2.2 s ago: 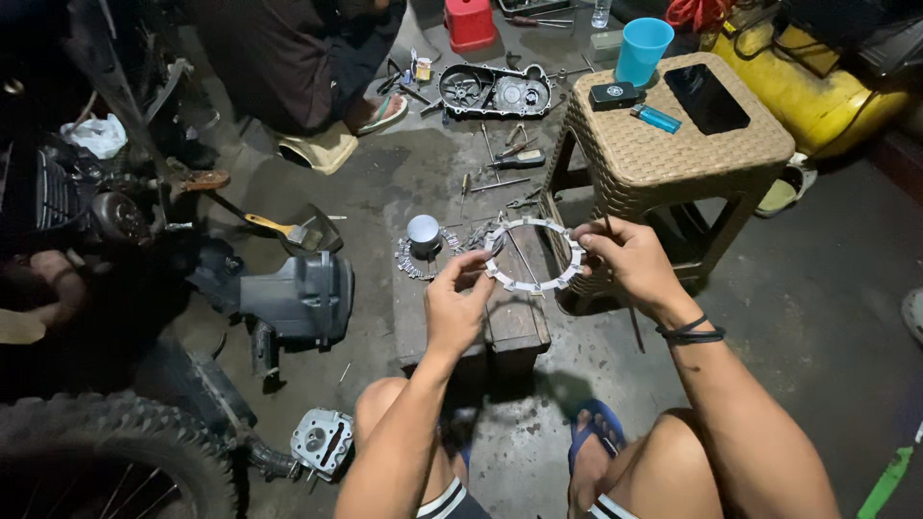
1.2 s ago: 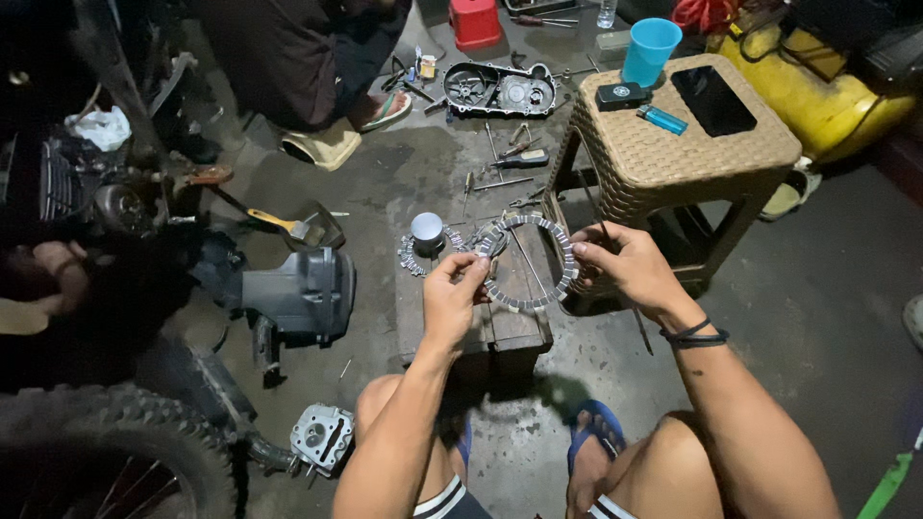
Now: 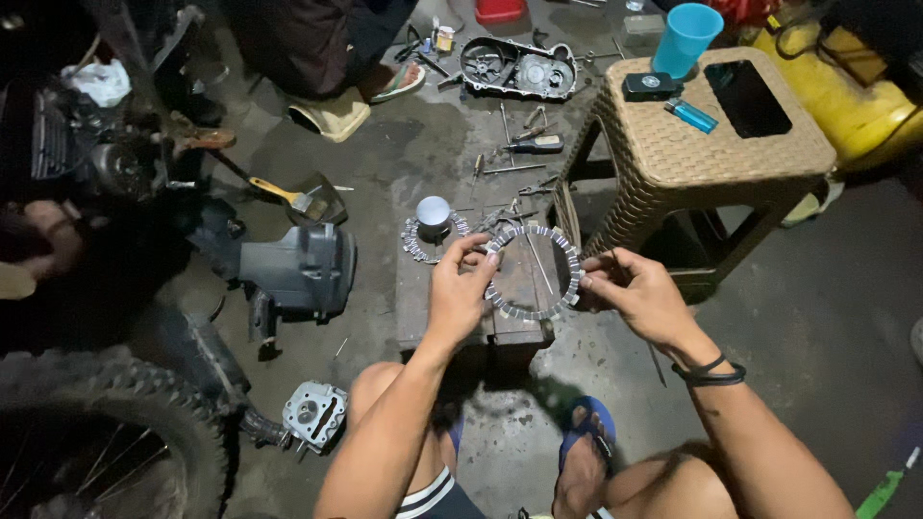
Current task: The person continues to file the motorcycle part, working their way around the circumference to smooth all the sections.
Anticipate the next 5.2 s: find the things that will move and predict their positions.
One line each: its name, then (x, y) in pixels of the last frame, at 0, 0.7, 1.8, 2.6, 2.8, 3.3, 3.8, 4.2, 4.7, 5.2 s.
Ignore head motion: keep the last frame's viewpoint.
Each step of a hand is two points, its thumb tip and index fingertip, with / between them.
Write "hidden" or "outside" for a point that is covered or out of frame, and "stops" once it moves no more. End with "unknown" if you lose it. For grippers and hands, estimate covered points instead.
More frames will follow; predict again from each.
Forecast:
toothed metal clutch plate ring: (532, 271) (535, 287) (532, 254) (536, 255) (538, 255) (537, 227) (536, 232) (536, 232) (530, 252) (538, 225)
thin dark metal file: (637, 317) (612, 316) (608, 293) (611, 290) (613, 293) (609, 284) stops
left hand: (494, 257)/(487, 238) (518, 264)/(518, 247) (504, 232)/(506, 222) (505, 235)/(507, 223) (505, 237)/(506, 223) (497, 225)/(497, 221) (509, 235)/(512, 224) (503, 230)/(506, 224) (506, 230)/(515, 236) (510, 241)/(516, 229)
right hand: (586, 282)/(585, 267) (574, 308)/(570, 304) (567, 250)/(565, 258) (570, 253)/(571, 256) (571, 251)/(574, 255) (575, 241)/(573, 239) (583, 230)/(580, 225) (574, 235)/(574, 230) (572, 242)/(568, 240) (576, 242)/(576, 237)

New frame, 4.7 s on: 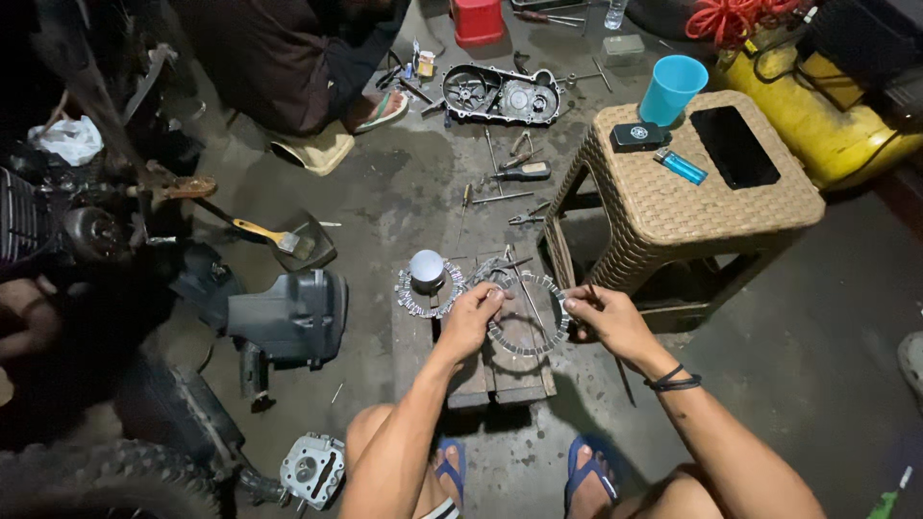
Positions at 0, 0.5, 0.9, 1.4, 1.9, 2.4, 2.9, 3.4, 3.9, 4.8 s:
toothed metal clutch plate ring: (526, 313) (533, 283) (533, 293) (530, 295) (543, 280) (542, 284) (539, 290) (536, 293) (521, 289) (464, 269)
thin dark metal file: (610, 340) (606, 343) (614, 347) (611, 349) (609, 345) (611, 351) (611, 357) (612, 360) (592, 326) (543, 349)
left hand: (501, 291)/(510, 295) (506, 302)/(511, 287) (505, 301)/(509, 285) (502, 301)/(505, 284) (508, 306)/(508, 295) (503, 301)/(502, 295) (504, 304)/(502, 296) (504, 306)/(502, 295) (492, 297)/(492, 287) (436, 304)/(430, 291)
right hand: (569, 303)/(564, 299) (572, 300)/(571, 294) (571, 305)/(574, 301) (568, 314)/(569, 310) (573, 301)/(575, 305) (562, 313)/(569, 320) (557, 323)/(560, 326) (557, 326)/(560, 330) (563, 308)/(563, 294) (543, 357)/(543, 346)

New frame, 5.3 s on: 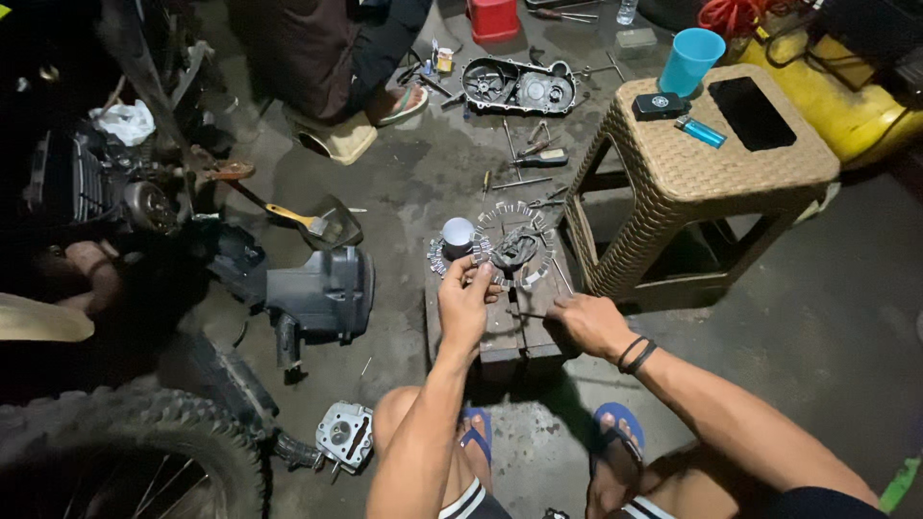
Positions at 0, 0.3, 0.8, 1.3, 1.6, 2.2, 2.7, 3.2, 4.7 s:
thin dark metal file: (565, 321) (573, 333) (551, 347) (557, 338) (587, 333) (565, 348) (581, 340) (566, 344) (578, 316)
right hand: (562, 318)/(555, 321) (558, 326)/(551, 331) (556, 346)/(548, 347) (559, 334)/(551, 339) (564, 335)/(554, 335) (563, 357)/(555, 349) (565, 347)/(555, 339) (569, 348)/(560, 340) (586, 336)/(572, 312)

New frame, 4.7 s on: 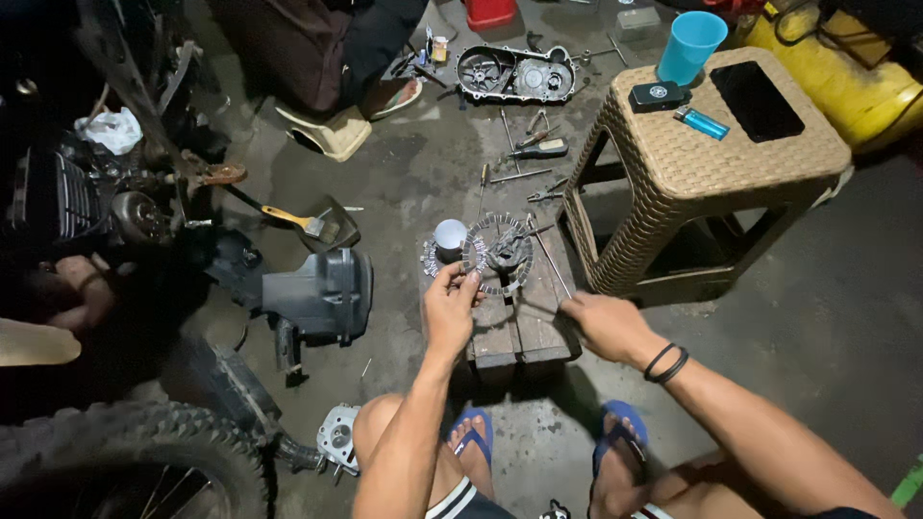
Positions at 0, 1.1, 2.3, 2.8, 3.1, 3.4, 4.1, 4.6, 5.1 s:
toothed metal clutch plate ring: (498, 254) (529, 262) (520, 257) (526, 261) stops
thin dark metal file: (574, 320) (606, 283) (590, 275) (596, 274) (598, 281) (596, 281) (588, 283) (590, 283) (599, 276)
left hand: (474, 275)/(471, 264) (496, 278)/(494, 267) (542, 292)/(542, 277) (546, 296)/(546, 288) (541, 299)/(543, 294) (537, 304)/(542, 296) (538, 311)/(542, 300) (551, 309)/(546, 289) (540, 305)/(546, 292)
right hand: (583, 340)/(568, 316) (563, 277)/(568, 276) (557, 265)/(560, 261) (562, 270)/(566, 271) (557, 279)/(565, 278) (554, 278)/(561, 277) (558, 285)/(566, 288) (554, 280)/(559, 276) (566, 273)/(568, 272)

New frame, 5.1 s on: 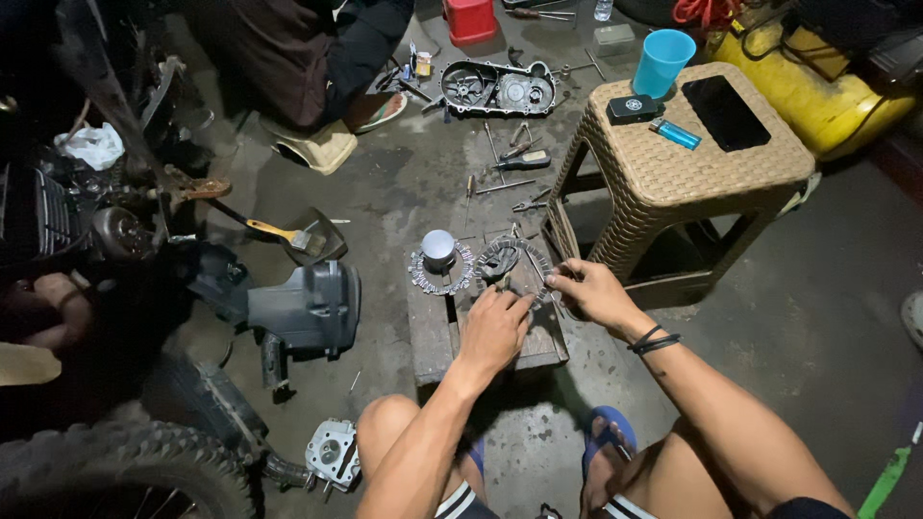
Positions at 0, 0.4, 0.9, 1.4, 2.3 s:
right hand: (552, 281)/(554, 281) (550, 287)/(552, 298) (554, 288)/(558, 299) (559, 291)/(566, 302) (561, 292)/(563, 290)

